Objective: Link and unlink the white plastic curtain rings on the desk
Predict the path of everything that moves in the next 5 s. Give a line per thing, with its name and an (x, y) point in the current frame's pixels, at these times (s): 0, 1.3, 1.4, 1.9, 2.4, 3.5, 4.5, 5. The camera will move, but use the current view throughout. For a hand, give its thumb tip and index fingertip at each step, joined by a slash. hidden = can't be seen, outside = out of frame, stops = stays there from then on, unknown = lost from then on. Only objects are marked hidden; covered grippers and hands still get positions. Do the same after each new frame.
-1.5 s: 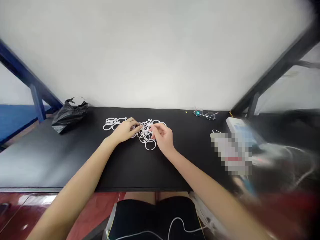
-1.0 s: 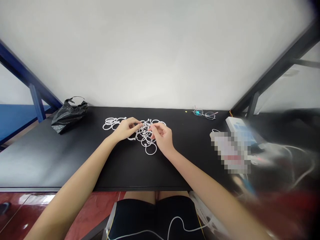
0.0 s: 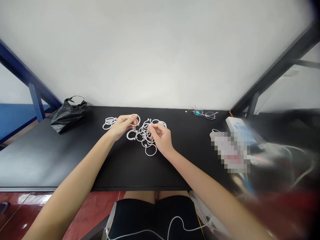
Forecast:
white plastic curtain ring: (135, 120) (147, 121) (147, 121) (148, 121) (143, 122) (112, 114) (110, 118) hidden
left hand: (138, 116)/(135, 126) (149, 125)/(154, 123) (148, 125)/(154, 124) (147, 126)/(148, 124) (146, 124)/(148, 119) (121, 109)/(118, 114) (126, 119)/(117, 122) (139, 133)/(136, 132)
right hand: (150, 127)/(148, 129) (146, 129)/(148, 128) (147, 129)/(149, 128) (148, 128)/(150, 127) (144, 131)/(149, 129) (147, 127)/(150, 128) stops

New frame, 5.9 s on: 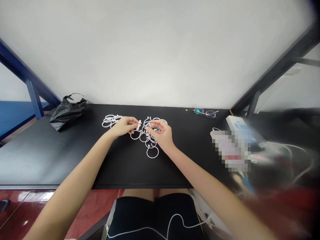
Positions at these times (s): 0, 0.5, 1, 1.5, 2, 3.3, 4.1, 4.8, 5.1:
white plastic curtain ring: (139, 125) (145, 127) (150, 128) (150, 128) (150, 129) (114, 117) hidden hidden hidden
left hand: (141, 126)/(140, 126) (149, 129)/(148, 127) (151, 133)/(153, 125) (151, 133)/(156, 126) (152, 134)/(154, 127) (123, 117)/(116, 113) (137, 129)/(142, 127) (136, 133)/(138, 133) (140, 125)/(139, 125)
right hand: (146, 128)/(149, 124) (145, 129)/(145, 125) (153, 121)/(152, 125) stops

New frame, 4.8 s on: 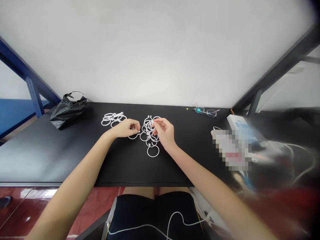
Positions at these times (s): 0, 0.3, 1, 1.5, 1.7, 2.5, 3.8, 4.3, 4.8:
white plastic curtain ring: (134, 133) (138, 127) (144, 130) (145, 127) (145, 127) (150, 124) (113, 114) (114, 114) hidden
left hand: (137, 131)/(138, 132) (141, 124)/(140, 124) (148, 125)/(148, 127) (144, 120)/(146, 131) (143, 118)/(146, 132) (149, 122)/(152, 127) (119, 114)/(116, 117) (120, 113)/(117, 119) (142, 131)/(143, 128)
right hand: (154, 123)/(153, 122) (154, 122)/(154, 122) (145, 130)/(145, 130) (146, 127)/(147, 129) (146, 127)/(149, 129) (152, 120)/(153, 123) (159, 117)/(159, 120) stops

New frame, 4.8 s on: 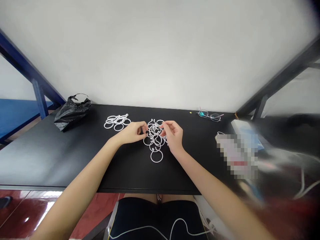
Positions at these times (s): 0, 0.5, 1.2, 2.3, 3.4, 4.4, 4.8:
white plastic curtain ring: hidden (151, 134) (150, 130) (151, 125) (147, 127) stops
white plastic curtain ring: hidden hidden hidden (155, 126) (161, 125) (158, 132) (160, 129)
left hand: (146, 135)/(147, 132) (147, 136)/(150, 137) (147, 129)/(144, 133) (149, 126)/(149, 130) (147, 126)/(146, 129) (149, 121)/(146, 125) (149, 120)/(146, 125)
right hand: (164, 123)/(163, 125) (162, 123)/(162, 126) (161, 125)/(161, 128) (152, 135)/(153, 129) (162, 124)/(162, 127) (162, 124)/(163, 125) (165, 121)/(164, 127)

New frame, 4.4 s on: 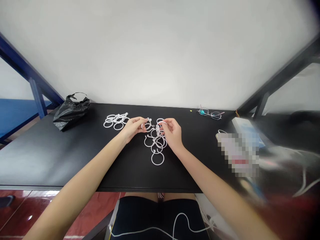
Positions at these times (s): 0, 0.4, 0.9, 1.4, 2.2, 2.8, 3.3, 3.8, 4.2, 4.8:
white plastic curtain ring: (146, 124) (146, 124) (146, 124) (147, 118) (152, 125) (143, 120) (113, 118) hidden hidden hidden
white plastic curtain ring: (158, 129) (160, 127) (159, 125) hidden hidden (148, 127) stops
left hand: (149, 119)/(146, 123) (148, 118)/(145, 122) (148, 118)/(146, 123) (147, 115)/(145, 119) (155, 128)/(155, 125) (148, 121)/(143, 122) (125, 116)/(120, 115) (144, 128)/(147, 125) (144, 131)/(148, 130) (145, 131)/(149, 131)
right hand: (162, 121)/(163, 123) (165, 118)/(164, 124) (161, 124)/(162, 124) (162, 126)/(160, 127) (156, 126)/(155, 127) (159, 122)/(157, 123) stops

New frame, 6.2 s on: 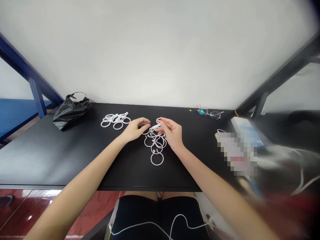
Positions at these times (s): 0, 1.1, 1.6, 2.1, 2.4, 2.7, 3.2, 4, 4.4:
white plastic curtain ring: (156, 126) (152, 127) (151, 129) (129, 114) (125, 116) (126, 117) stops
left hand: (152, 126)/(151, 124) (154, 133)/(156, 126) (154, 134)/(156, 127) (135, 115)/(129, 111) (129, 119)/(124, 115) (129, 120)/(125, 114) (151, 128)/(151, 124) (144, 130)/(150, 128) (143, 131)/(148, 130)
right hand: (161, 121)/(159, 119) (156, 124)/(157, 125) stops

